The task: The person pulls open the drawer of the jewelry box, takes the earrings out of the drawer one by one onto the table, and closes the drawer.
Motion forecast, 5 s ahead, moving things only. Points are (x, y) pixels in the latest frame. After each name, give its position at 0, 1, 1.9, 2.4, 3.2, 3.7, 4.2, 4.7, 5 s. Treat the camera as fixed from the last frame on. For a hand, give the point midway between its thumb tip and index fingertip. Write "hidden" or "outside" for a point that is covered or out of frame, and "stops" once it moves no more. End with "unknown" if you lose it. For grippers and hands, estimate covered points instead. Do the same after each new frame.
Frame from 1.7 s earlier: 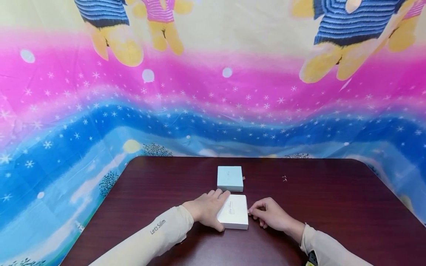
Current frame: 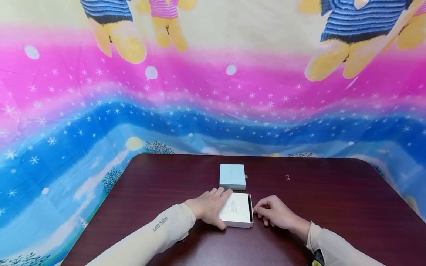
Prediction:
right hand: (256, 213) (258, 212) (259, 210) (261, 209) (263, 209) (264, 208) (266, 209) (268, 209) (269, 209)

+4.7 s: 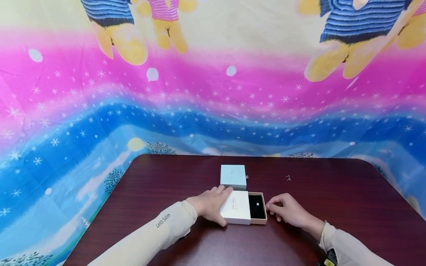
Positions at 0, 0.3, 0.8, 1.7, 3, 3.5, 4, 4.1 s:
right hand: (269, 209) (270, 209) (270, 209) (273, 209) (279, 209) stops

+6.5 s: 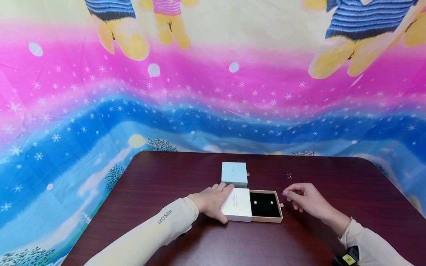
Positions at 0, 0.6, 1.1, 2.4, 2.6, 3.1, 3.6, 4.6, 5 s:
right hand: (286, 194) (284, 192) (280, 194) (273, 200) (273, 201) (270, 202) (266, 202) (259, 205) (258, 205)

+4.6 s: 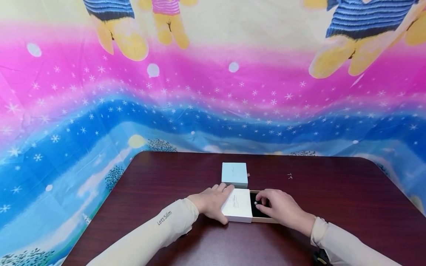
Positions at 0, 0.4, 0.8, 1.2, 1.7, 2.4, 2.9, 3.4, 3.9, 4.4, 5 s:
pearl stud earring: (256, 202) (256, 202) (256, 202) (255, 202) (255, 202) (255, 202) (256, 201) (257, 200) (258, 199) (261, 199) (266, 199)
right hand: (259, 205) (258, 206) (258, 206) (258, 205) (258, 205) (258, 204) (258, 203) (259, 202) (261, 202) (263, 201) (268, 201)

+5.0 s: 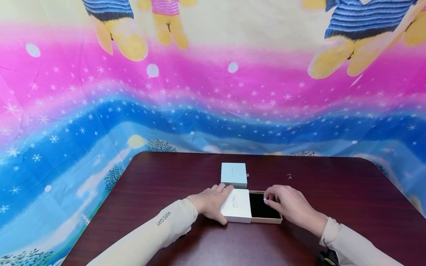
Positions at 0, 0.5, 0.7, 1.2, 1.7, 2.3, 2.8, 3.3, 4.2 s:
pearl stud earring: (265, 199) (269, 199) (270, 199) (274, 199) (278, 198) (282, 198) (284, 198) (288, 197) (295, 197)
right hand: (267, 202) (271, 201) (272, 201) (276, 200) (280, 199) (284, 200) (286, 199) (290, 198) (296, 199)

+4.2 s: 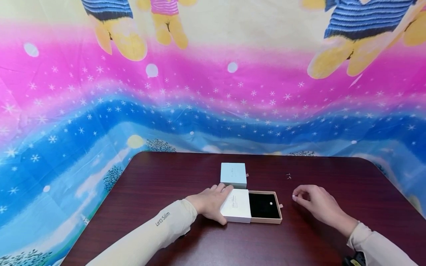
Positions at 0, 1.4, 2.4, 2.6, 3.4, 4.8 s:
right hand: (296, 199) (299, 203) (302, 203) stops

